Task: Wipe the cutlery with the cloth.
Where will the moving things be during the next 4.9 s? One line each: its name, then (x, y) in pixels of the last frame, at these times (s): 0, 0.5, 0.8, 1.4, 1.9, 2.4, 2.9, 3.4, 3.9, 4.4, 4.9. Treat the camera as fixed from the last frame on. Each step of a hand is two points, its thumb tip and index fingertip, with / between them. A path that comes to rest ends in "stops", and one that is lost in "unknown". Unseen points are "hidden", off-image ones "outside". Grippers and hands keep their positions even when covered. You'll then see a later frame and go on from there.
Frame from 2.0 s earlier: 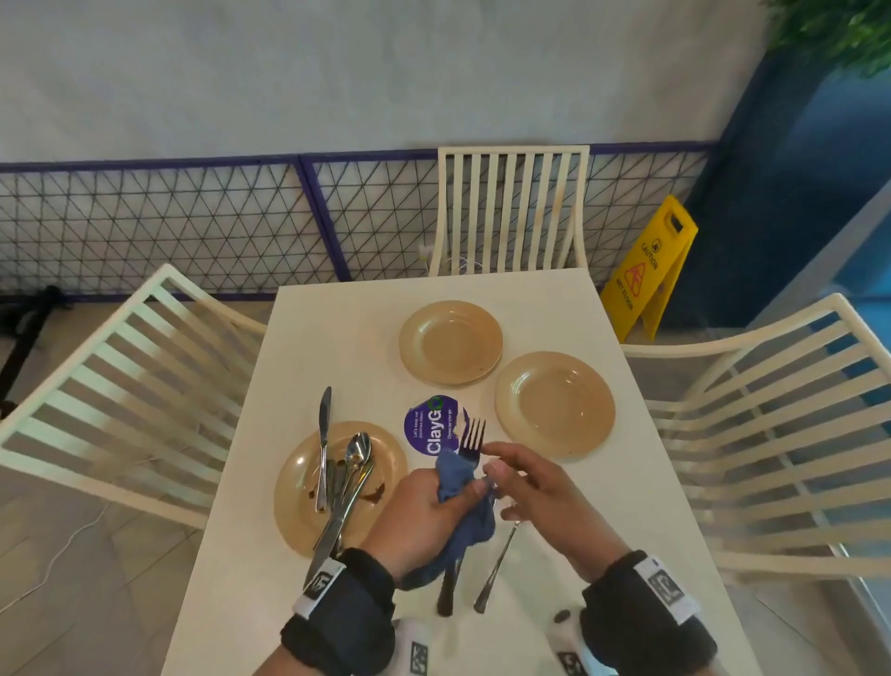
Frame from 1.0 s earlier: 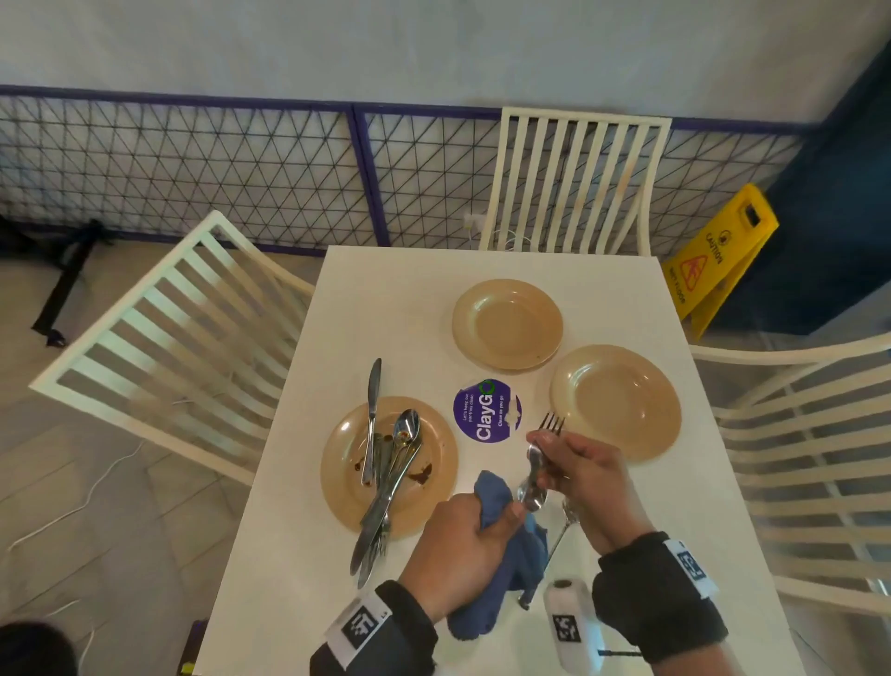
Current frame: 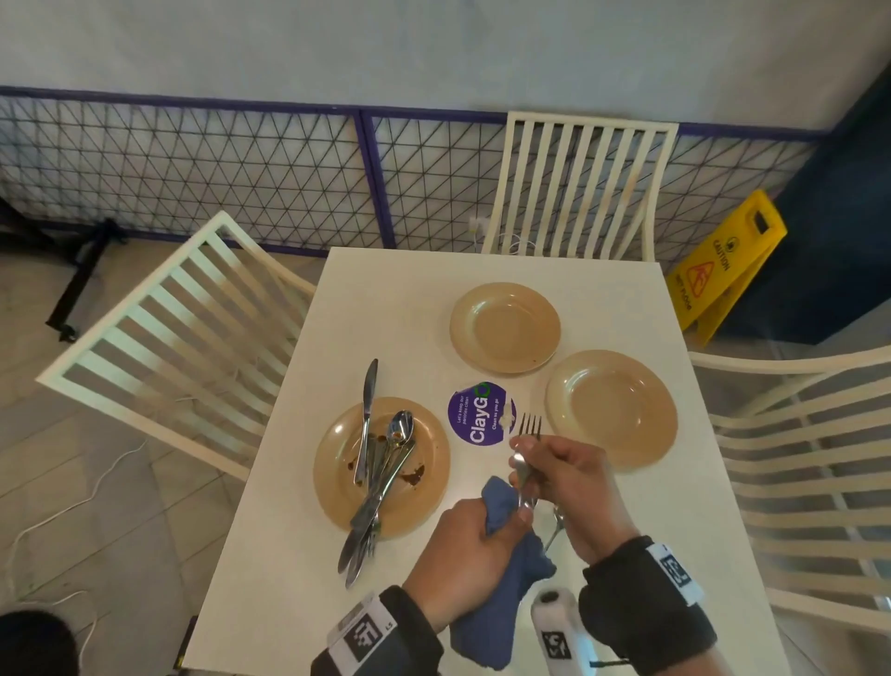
blue cloth: (504, 574) (418, 525) (351, 484) (288, 485) (269, 503) (316, 443) (401, 483) (480, 456) (517, 436) (531, 446) (523, 504)
metal fork: (526, 477) (539, 501) (507, 527) (479, 503) stops
metal table knife: (366, 421) (366, 421) (366, 421) (366, 421) (359, 417) (361, 377) (435, 378) (527, 439) (605, 538) (625, 548) (599, 576)
left hand: (526, 508)/(507, 548) (444, 470)/(437, 497) (354, 442)/(368, 451) (296, 476)/(295, 460) (271, 501)/(281, 480) (315, 436)/(326, 421) (417, 442)/(406, 463) (474, 437)/(488, 427) (522, 384)/(528, 391) (525, 403)/(536, 414) (548, 462)/(541, 487)
right hand: (525, 439)/(514, 453) (563, 463)/(553, 462) (532, 481)/(526, 477) (385, 459)/(384, 476) (354, 423)/(368, 431) (363, 393)/(371, 412) (434, 393)/(436, 417) (510, 444)/(509, 462) (537, 489)/(548, 512) (546, 503)/(547, 521) (550, 425)/(534, 441)

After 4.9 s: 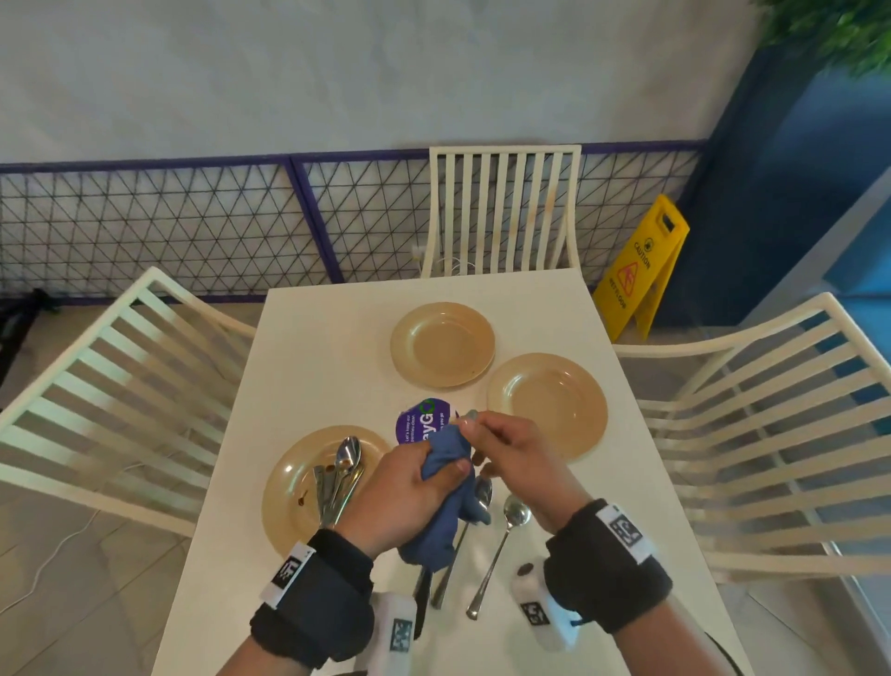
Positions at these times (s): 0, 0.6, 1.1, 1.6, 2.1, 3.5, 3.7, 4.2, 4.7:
blue cloth: (445, 499) (448, 538) (428, 568) (318, 565) (258, 570) (241, 485) (271, 442) (368, 452) (413, 423)
metal table knife: (443, 523) (486, 471) (501, 488) (491, 537) (484, 534) stops
metal spoon: (345, 464) (345, 464) (345, 464) (345, 464) (345, 464) (302, 441) (300, 461) (394, 468) (449, 467)
left hand: (466, 456)/(460, 480) (473, 506)/(469, 520) (455, 543)/(447, 554) (340, 536)/(343, 536) (272, 538)/(274, 535) (237, 464)/(250, 456) (271, 418)/(269, 405) (364, 410)/(359, 406) (410, 395)/(403, 390)
right hand: (465, 422)/(453, 440) (533, 397)/(512, 407) (563, 424)/(546, 426) (515, 471)/(509, 471) (445, 467)/(440, 469) (296, 453)/(297, 452) (298, 450)/(298, 439) (401, 479)/(398, 505) (469, 483)/(455, 500)

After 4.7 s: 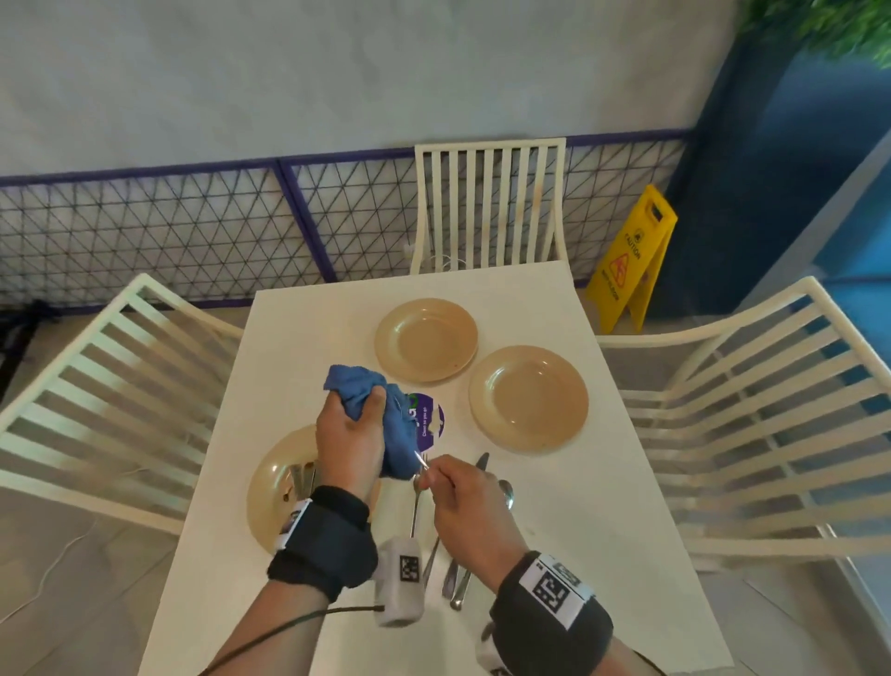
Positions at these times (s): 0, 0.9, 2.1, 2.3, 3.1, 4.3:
blue cloth: (381, 415) (439, 502) (286, 559) (251, 561) (185, 598) (329, 471)
metal spoon: (418, 457) (455, 440) (470, 514) (458, 498) stops
metal table knife: (316, 514) (316, 514) (316, 514) (316, 514) (310, 521) (356, 510)
left hand: (378, 388)/(372, 383) (453, 462)/(457, 474) (305, 527)/(309, 527) (263, 532)/(263, 533) (197, 568)/(198, 574) (328, 416)/(344, 426)
right hand: (434, 472)/(422, 489) (478, 402)/(468, 417) (494, 482)/(488, 478) (490, 480)/(492, 465) (316, 496)/(320, 508) (358, 487)/(368, 515)

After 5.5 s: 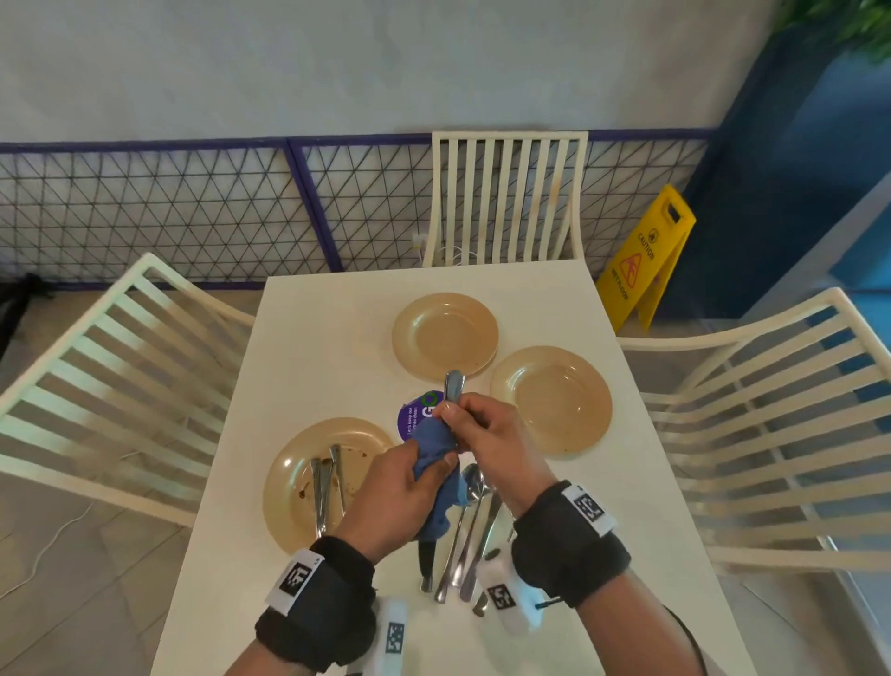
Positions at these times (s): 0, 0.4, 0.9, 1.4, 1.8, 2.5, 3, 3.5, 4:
blue cloth: (437, 474) (427, 510) (446, 549) (338, 559) (295, 558) (245, 565) (292, 537) (345, 434) (401, 427)
metal table knife: (440, 481) (463, 434) (504, 462) (500, 512) (489, 509) stops
metal fork: (340, 481) (340, 481) (340, 481) (340, 481) (340, 481) (301, 501) (277, 483) (342, 492) (408, 453)
left hand: (448, 450)/(444, 466) (448, 469)/(441, 484) (469, 510)/(455, 520) (360, 524)/(354, 535) (310, 524)/(310, 530) (249, 534)/(256, 544) (299, 503)/(300, 521) (340, 390)/(353, 400) (392, 387)/(403, 405)
right hand: (441, 407)/(435, 426) (486, 398)/(471, 406) (533, 424)/(519, 431) (521, 482)/(523, 494) (510, 475)/(519, 504) (337, 536)/(357, 559) (343, 539)/(343, 554) (394, 548)/(387, 559) (435, 512)/(435, 528)

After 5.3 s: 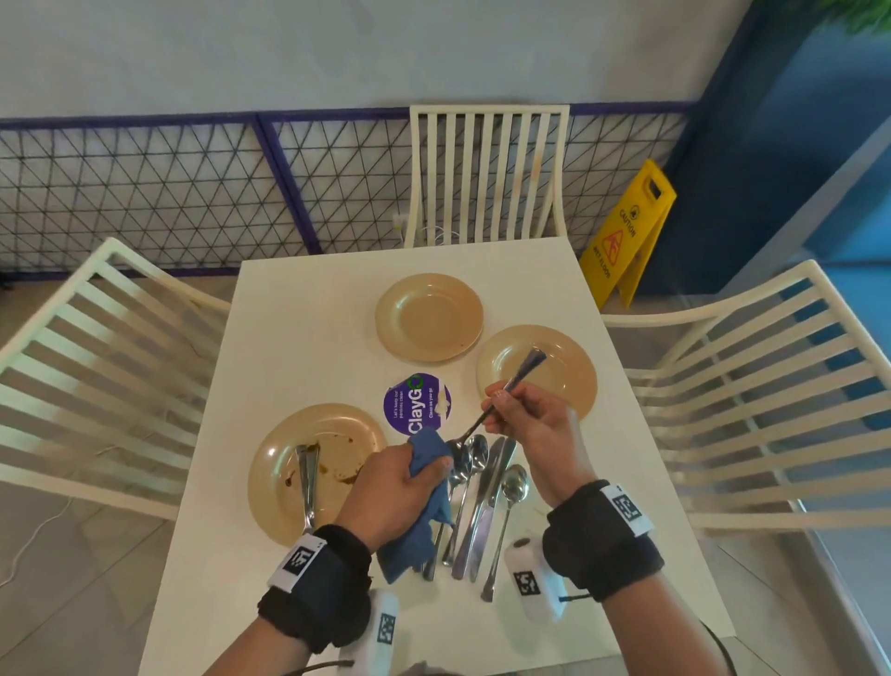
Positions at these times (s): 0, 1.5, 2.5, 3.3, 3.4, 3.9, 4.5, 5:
blue cloth: (420, 505) (225, 561) (241, 548) (363, 481) (371, 480) (392, 462) (396, 437) (434, 507)
metal fork: (285, 503) (285, 503) (268, 486) (367, 464) (382, 460) (411, 463) (412, 449) (447, 463)
left hand: (446, 454)/(433, 473) (234, 526)/(227, 539) (237, 510)/(245, 526) (354, 447)/(364, 445) (354, 457)/(369, 451) (377, 419)/(390, 421) (387, 392)/(395, 410) (445, 481)/(435, 506)
right hand: (499, 398)/(489, 398) (333, 509)/(350, 526) (303, 494)/(307, 501) (392, 486)/(387, 507) (405, 481)/(399, 503) (425, 475)/(437, 506) (452, 474)/(449, 505) (441, 434)/(441, 454)

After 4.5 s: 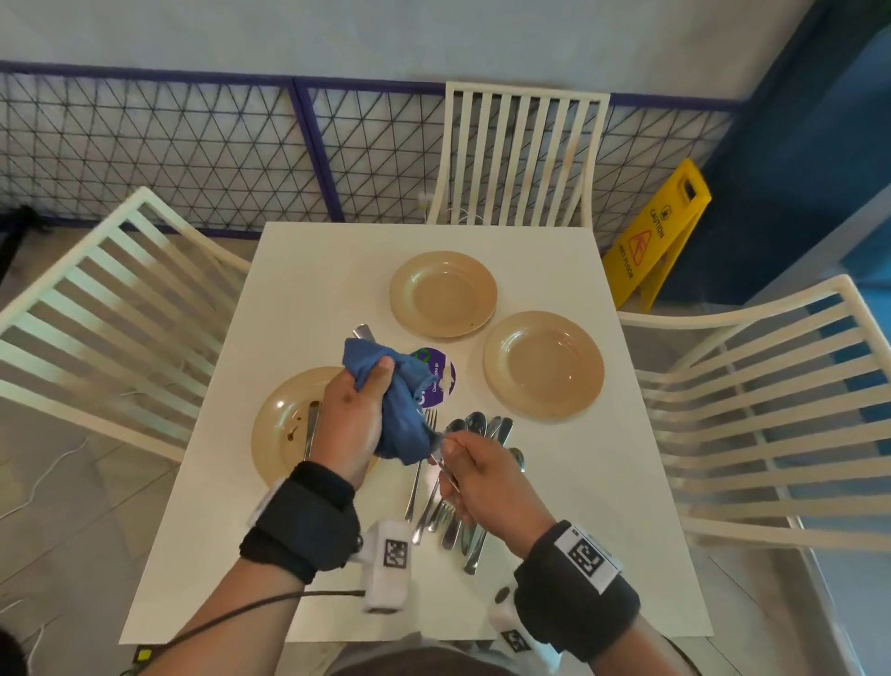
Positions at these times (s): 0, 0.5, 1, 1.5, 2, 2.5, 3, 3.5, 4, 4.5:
blue cloth: (395, 399) (425, 468) (366, 496) (320, 478) (219, 482) (203, 491) (219, 488) (271, 458) (349, 426) (376, 436)
metal fork: (408, 404) (439, 420) (397, 402) (330, 393) (369, 442) (322, 465) (322, 465) (322, 465) hidden hidden
metal table knife: (310, 432) (310, 432) (310, 432) (310, 432) (310, 432) (310, 432) (285, 467) (282, 461) (340, 464) (376, 486)
left hand: (391, 353)/(398, 373) (438, 445)/(426, 467) (401, 442)/(389, 468) (342, 430)/(333, 457) (238, 437)/(243, 452) (212, 450)/(222, 465) (221, 450)/(224, 463) (260, 421)/(275, 433) (343, 384)/(357, 388) (371, 399)/(381, 410)
right hand: (446, 440)/(439, 467) (439, 399)/(438, 419) (430, 369)/(419, 386) (390, 365)/(378, 377) (416, 420)/(412, 428) (388, 459)/(393, 464) (299, 466)/(310, 481) (310, 465)/(304, 479) (370, 463)/(365, 470) (398, 479)/(390, 492)

